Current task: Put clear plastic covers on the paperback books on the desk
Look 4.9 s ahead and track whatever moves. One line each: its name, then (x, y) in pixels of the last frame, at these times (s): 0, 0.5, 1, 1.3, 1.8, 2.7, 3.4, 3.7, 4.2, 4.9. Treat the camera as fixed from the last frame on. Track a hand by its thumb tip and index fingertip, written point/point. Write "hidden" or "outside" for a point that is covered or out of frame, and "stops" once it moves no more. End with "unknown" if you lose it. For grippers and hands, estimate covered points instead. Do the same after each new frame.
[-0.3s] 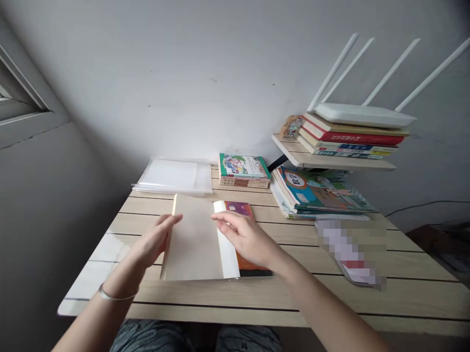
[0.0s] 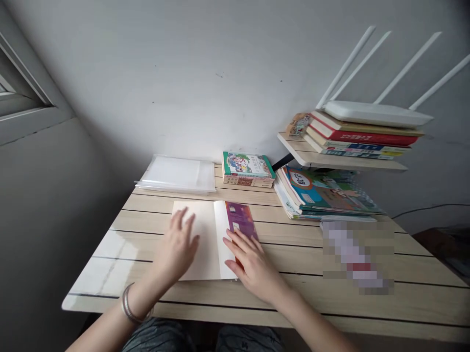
left hand: (197, 233)/(195, 216) (236, 247)/(232, 225) (235, 247)/(230, 225) (235, 247)/(230, 224) (235, 247)/(230, 225) (238, 253)/(245, 236) (257, 263)/(266, 248) (262, 268)/(266, 256) (256, 283)/(269, 267) (259, 284)/(268, 269)
right hand: (229, 259)/(222, 241) (253, 256)/(248, 246) (266, 275)/(254, 270) (270, 273)/(257, 271) (265, 270)/(262, 279) (268, 265)/(265, 271) (275, 225)/(268, 226) (251, 204)/(246, 204) (244, 209)/(247, 208) (245, 208)/(246, 208)

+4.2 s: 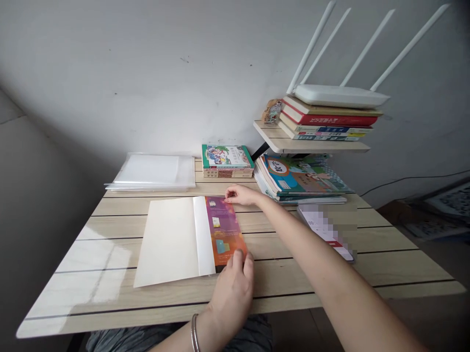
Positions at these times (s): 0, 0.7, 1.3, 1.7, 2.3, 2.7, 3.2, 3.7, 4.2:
left hand: (237, 275)/(249, 257) (240, 275)/(248, 260) (239, 277)/(249, 261) (243, 275)/(249, 260) (244, 275)/(251, 257) (248, 277)/(251, 258) (255, 285)/(252, 260) (259, 293)/(253, 260) (174, 259)/(168, 241)
right hand: (224, 203)/(227, 201) (225, 201)/(227, 201) (225, 202)/(226, 201) (224, 202)/(226, 201) (232, 226)/(233, 197) (236, 217)/(243, 198) (226, 192)/(236, 183) (231, 197)/(237, 191) (241, 203)/(244, 205)

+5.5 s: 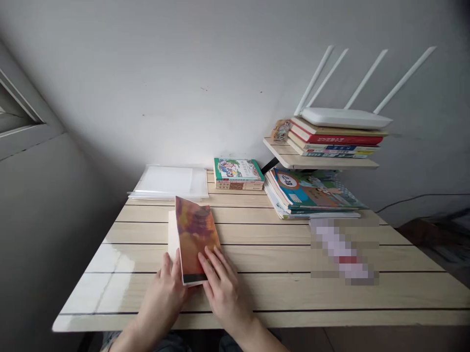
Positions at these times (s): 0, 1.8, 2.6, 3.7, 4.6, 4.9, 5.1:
orange and purple paperback in clear plastic cover: (196, 242) (242, 247) (243, 250) (238, 226) (228, 231) stops
left hand: (185, 279)/(192, 259) (233, 270)/(237, 254) (263, 265)/(253, 232) (224, 221)/(215, 216) (257, 265)/(248, 235) (216, 228)/(215, 217) (208, 215)/(205, 218)

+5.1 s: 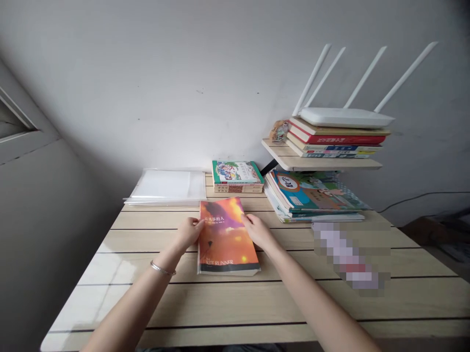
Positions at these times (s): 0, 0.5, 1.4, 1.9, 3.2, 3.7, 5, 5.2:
orange and purple paperback in clear plastic cover: (227, 235) (237, 237) (233, 245) (234, 243) (258, 241) (246, 243) (239, 247) (243, 245)
left hand: (205, 220)/(203, 223) (222, 221)/(212, 219) (218, 256)/(218, 237) (210, 248)/(213, 245) (273, 275)/(285, 246) (272, 280)/(278, 256) (263, 279)/(266, 257) (260, 258)/(258, 236)
right hand: (241, 214)/(239, 223) (252, 215)/(246, 218) (241, 250)/(233, 240) (231, 284)/(219, 270) (317, 267)/(312, 257) (309, 275)/(301, 277) (278, 229)/(271, 228) (287, 228)/(276, 224)

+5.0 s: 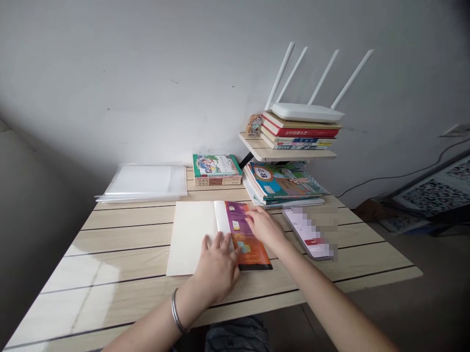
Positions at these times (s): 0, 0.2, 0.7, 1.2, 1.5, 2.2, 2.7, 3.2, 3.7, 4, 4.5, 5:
orange and purple paperback in clear plastic cover: (218, 237) (222, 235) (224, 234) (198, 235) (198, 237) (194, 238) (195, 239) (196, 247) (206, 259) (208, 261) (205, 260) (207, 265)
left hand: (239, 263)/(242, 243) (237, 244)/(235, 225) (258, 279)/(246, 237) (198, 258)/(183, 230) (173, 256)/(164, 241) (169, 264)/(164, 249) (167, 266)/(163, 256) (172, 271)/(158, 255) (165, 251)/(160, 239) (166, 243)/(164, 234) (163, 240)/(158, 232) (176, 239)/(170, 240)
right hand: (254, 217)/(247, 217) (261, 216)/(253, 213) (257, 209)/(259, 214) (233, 182)/(226, 184) (192, 237)/(198, 218) (173, 244)/(178, 220) (174, 215)/(178, 200) (179, 210)/(194, 209) (215, 226)/(222, 227) (221, 224)/(222, 221) (228, 215)/(229, 214) (249, 229)/(248, 230)

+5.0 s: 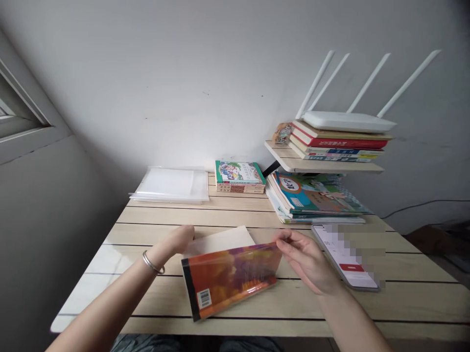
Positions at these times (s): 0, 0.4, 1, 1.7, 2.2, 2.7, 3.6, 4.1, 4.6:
orange and purple paperback in clear plastic cover: (229, 271) (229, 237) (212, 220) (211, 229) (209, 229) stops
left hand: (198, 241)/(192, 240) (200, 225)/(200, 221) (187, 229)/(195, 229) (184, 195)/(178, 189) (209, 289)/(214, 271) (192, 291)/(194, 297) (193, 289)/(191, 297) stops
right hand: (277, 240)/(274, 241) (278, 242)/(277, 245) (240, 241)/(234, 241) (256, 262)/(250, 264) (255, 263)/(251, 265) (252, 255)/(251, 259) stops

